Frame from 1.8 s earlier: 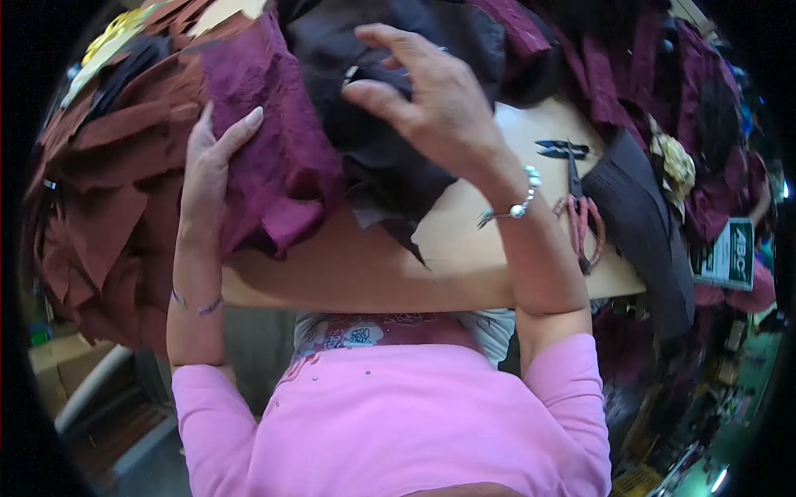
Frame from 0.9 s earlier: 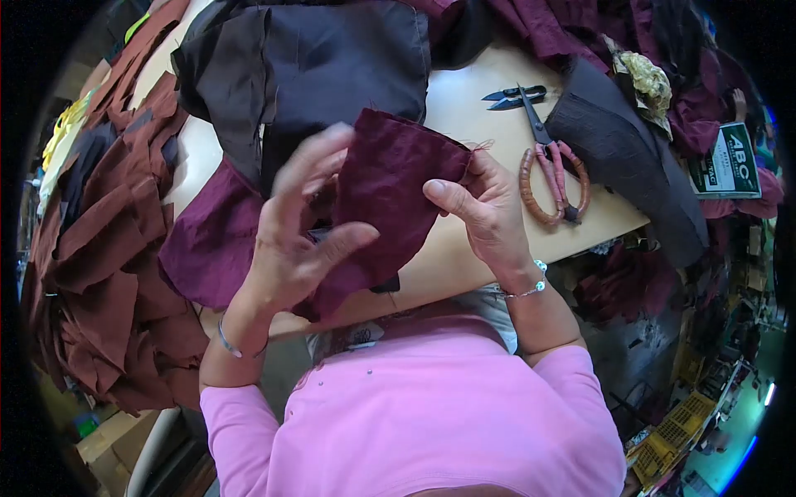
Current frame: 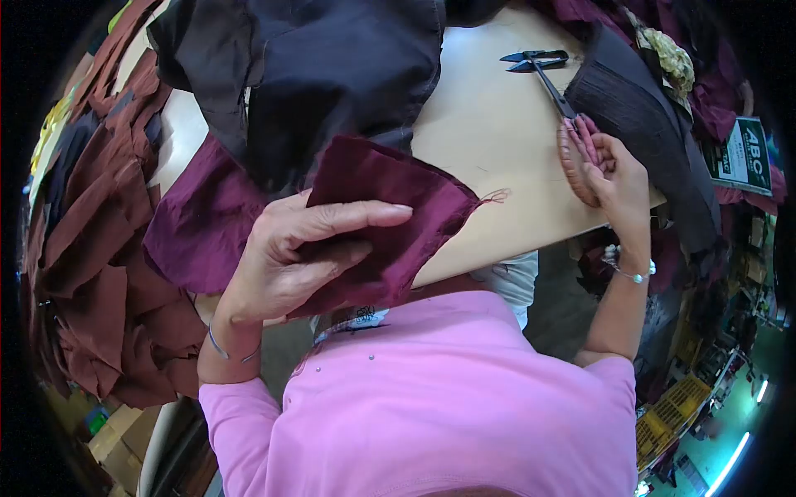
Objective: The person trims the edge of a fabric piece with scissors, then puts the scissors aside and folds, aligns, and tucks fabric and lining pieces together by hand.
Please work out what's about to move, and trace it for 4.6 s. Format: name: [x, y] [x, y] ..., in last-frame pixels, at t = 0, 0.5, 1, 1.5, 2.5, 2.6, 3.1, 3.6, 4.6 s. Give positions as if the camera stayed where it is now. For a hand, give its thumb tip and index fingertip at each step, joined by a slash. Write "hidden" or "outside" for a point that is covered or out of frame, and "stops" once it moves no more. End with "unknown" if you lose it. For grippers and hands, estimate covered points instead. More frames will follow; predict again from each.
large scissors with wrapped handles: [572, 122] [569, 175] [555, 163] [563, 182] [562, 258] stops
maroon fabric piece: [323, 224] [390, 223] [380, 223] [379, 219] [405, 237] [404, 238] [405, 238] [400, 230] [398, 226]
left hand: [364, 252]/[397, 219] [417, 246]/[466, 204] [415, 231]/[446, 205] [404, 212]/[444, 177] [418, 237]/[468, 201] [414, 238]/[463, 202] [416, 243]/[464, 204] [419, 247]/[457, 196] [420, 246]/[458, 194]
right hand: [587, 164]/[590, 140] [563, 205]/[534, 178] [475, 208]/[506, 177] [517, 222]/[511, 182] [560, 333]/[550, 262] [562, 331]/[550, 265] [540, 324]/[561, 268] [543, 322]/[561, 267] [540, 315]/[566, 270]

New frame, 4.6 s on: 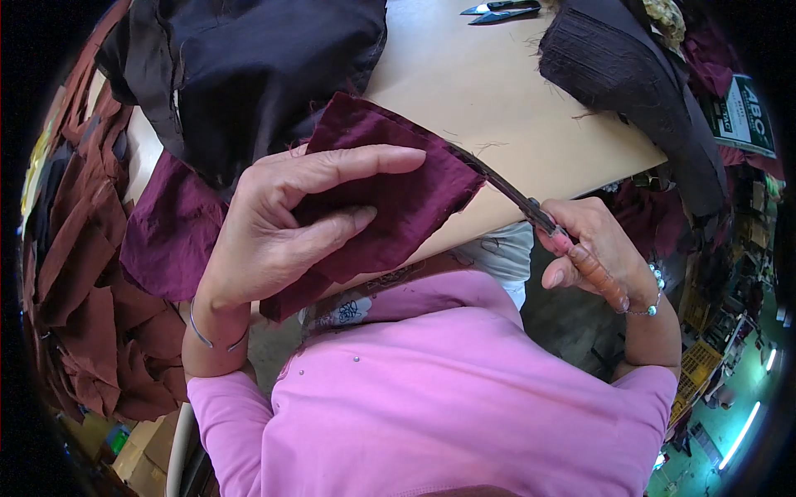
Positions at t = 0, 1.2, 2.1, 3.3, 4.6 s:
large scissors with wrapped handles: [547, 225] [543, 218] [533, 214] [526, 212] [510, 100]
maroon fabric piece: [336, 209] [338, 210] [344, 214] [371, 236] [142, 301]
left hand: [366, 229]/[404, 161] [368, 228]/[410, 164] [380, 241]/[422, 180] [416, 251]/[459, 214] [275, 279]/[264, 184]
right hand: [528, 298]/[558, 241] [521, 288]/[550, 227] [515, 278]/[548, 232] [508, 270]/[539, 232] [514, 131]/[529, 116]

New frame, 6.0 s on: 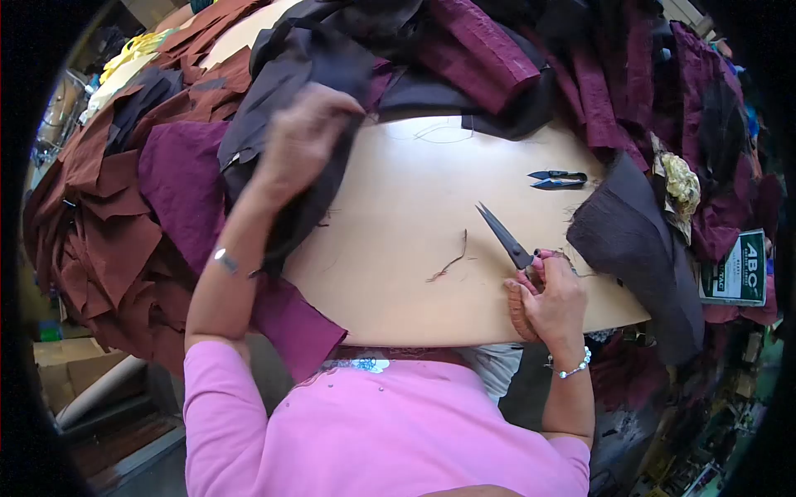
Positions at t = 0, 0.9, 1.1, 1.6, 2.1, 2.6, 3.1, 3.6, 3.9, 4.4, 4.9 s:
large scissors with wrapped handles: [524, 262] [526, 263] [528, 264] [552, 252] [554, 236] [549, 229] [543, 225] [545, 293] [542, 338] [532, 344] [526, 343]
maroon fabric piece: [379, 81] [335, 154] [327, 182] [392, 188] [406, 178] [420, 205] [403, 250] [428, 272] [436, 278] [442, 290] [438, 292]
dark grey fabric: [292, 130] [260, 155] stops
left hand: [340, 119]/[351, 111] [325, 193]/[322, 183] [354, 216]/[364, 169] [424, 219]/[450, 199] [471, 152]/[473, 132] [438, 171]/[454, 145] [420, 238]/[453, 223] [410, 276]/[453, 240] [411, 279]/[460, 248] [410, 286]/[464, 266] [410, 299]/[460, 267]
right hand: [518, 281]/[539, 264] [519, 279]/[538, 266] [519, 280]/[539, 266] [534, 267]/[556, 266] [533, 243]/[551, 251] [521, 245]/[537, 236] [476, 228]/[505, 191] [523, 316]/[519, 296] [522, 383]/[535, 357] [507, 391]/[530, 361] [502, 389]/[525, 353]

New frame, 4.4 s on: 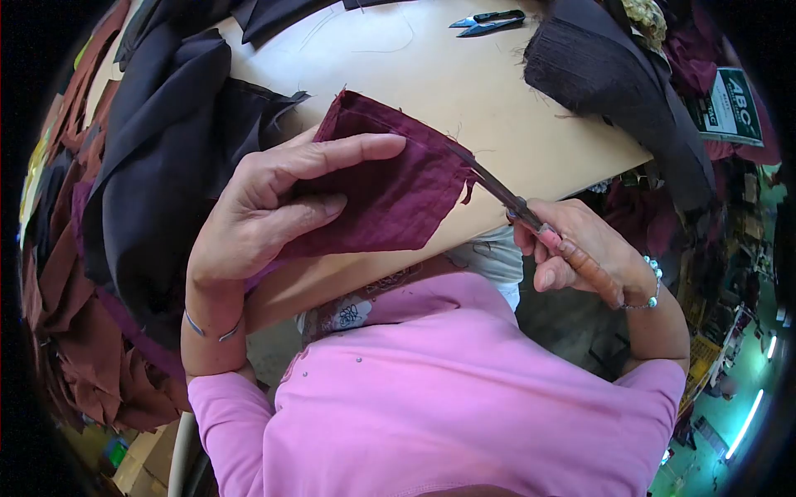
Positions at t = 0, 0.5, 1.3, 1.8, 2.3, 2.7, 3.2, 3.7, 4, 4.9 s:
large scissors with wrapped handles: [532, 221] [522, 221] [528, 217] [518, 217] [517, 217] [513, 217] [512, 217] [512, 222] [511, 218] [539, 215]
maroon fabric piece: [371, 196] [367, 201] [365, 193] [381, 208] [383, 207] [392, 221] [394, 221] [404, 219] [403, 216] [401, 212]
left hand: [332, 210]/[390, 151] [337, 228]/[387, 155] [335, 223]/[385, 152] [352, 236]/[412, 173] [351, 232]/[413, 173] [369, 247]/[427, 190] [360, 222]/[417, 182] [389, 234]/[422, 186] [390, 230]/[419, 181] [375, 218]/[418, 187]
right hand: [522, 296]/[538, 242] [514, 295]/[528, 233] [514, 268]/[547, 236] [503, 282]/[538, 235] [505, 276]/[538, 239] [497, 288]/[530, 231] [500, 263]/[536, 236] [493, 276]/[530, 240] [501, 272]/[524, 234] [528, 260]/[544, 238]

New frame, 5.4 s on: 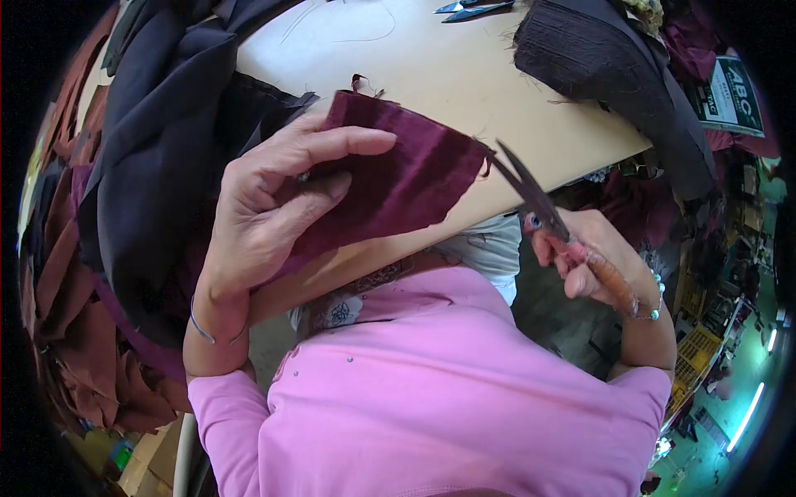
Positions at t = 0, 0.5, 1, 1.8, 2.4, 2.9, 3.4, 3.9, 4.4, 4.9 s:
large scissors with wrapped handles: [557, 229] [530, 224] [526, 214] [524, 214] [521, 208] [519, 103] [504, 86] stops
maroon fabric piece: [373, 186] [368, 172] [371, 171] [395, 213] [393, 211] [398, 224] [395, 226] [354, 192] [331, 81] [334, 105]
dark grey fabric: [162, 155] [162, 155] [162, 155] [162, 155] [162, 155] [162, 155] [162, 155] [157, 176] [169, 159] [155, 123]
left hand: [340, 181]/[382, 144] [345, 168]/[385, 131] [344, 172]/[383, 132] [356, 218]/[411, 182] [358, 217]/[405, 184] [377, 227]/[377, 217] [394, 236]/[377, 218] [256, 249]/[236, 201] [301, 116]/[275, 77] [175, 162]/[143, 125]
right hand: [544, 295]/[559, 254] [527, 259]/[524, 252] [530, 243]/[514, 255] [503, 283]/[534, 219] [499, 261]/[536, 228] [524, 114]/[538, 102] [444, 226]/[437, 170] [426, 178]/[413, 160] [423, 71]/[415, 47] [531, 31]/[527, 20]

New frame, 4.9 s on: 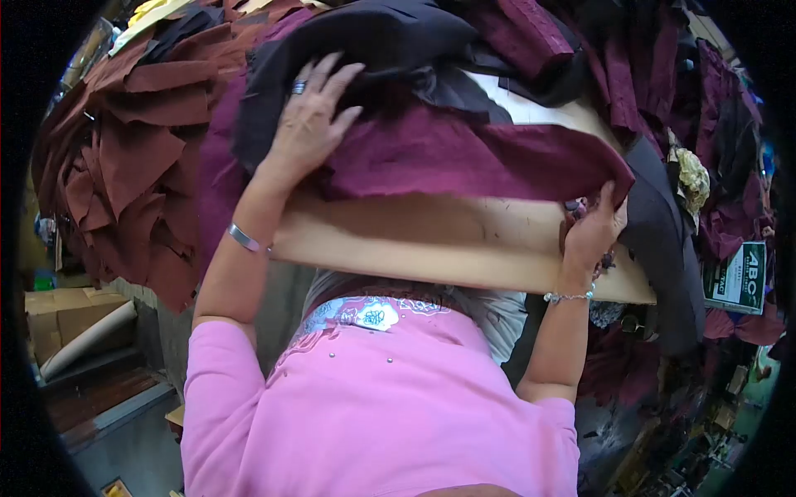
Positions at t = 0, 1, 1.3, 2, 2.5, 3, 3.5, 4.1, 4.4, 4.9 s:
maroon fabric piece: [454, 159] [451, 229] stops
dark grey fabric: [361, 68] [374, 62] [378, 70] [383, 95] [390, 124] [371, 124] [381, 116] [378, 127] [362, 120] [334, 171]
left hand: [349, 105]/[358, 62] [351, 100]/[344, 76] [338, 113]/[322, 104] [381, 211]/[374, 201] [367, 353]/[418, 331] [430, 363]/[475, 335] [370, 66]/[415, 32] [410, 82]/[410, 89] [347, 48]/[344, 66] [368, 170]/[377, 137]
right hand: [608, 179]/[609, 172] [435, 123]/[431, 111] [421, 124]/[447, 117] [466, 85]/[496, 48] [453, 109]/[457, 100] [449, 109]/[454, 100] [480, 90]/[486, 75] [433, 108]/[445, 54] [475, 96]/[477, 84] [385, 265]/[376, 254]

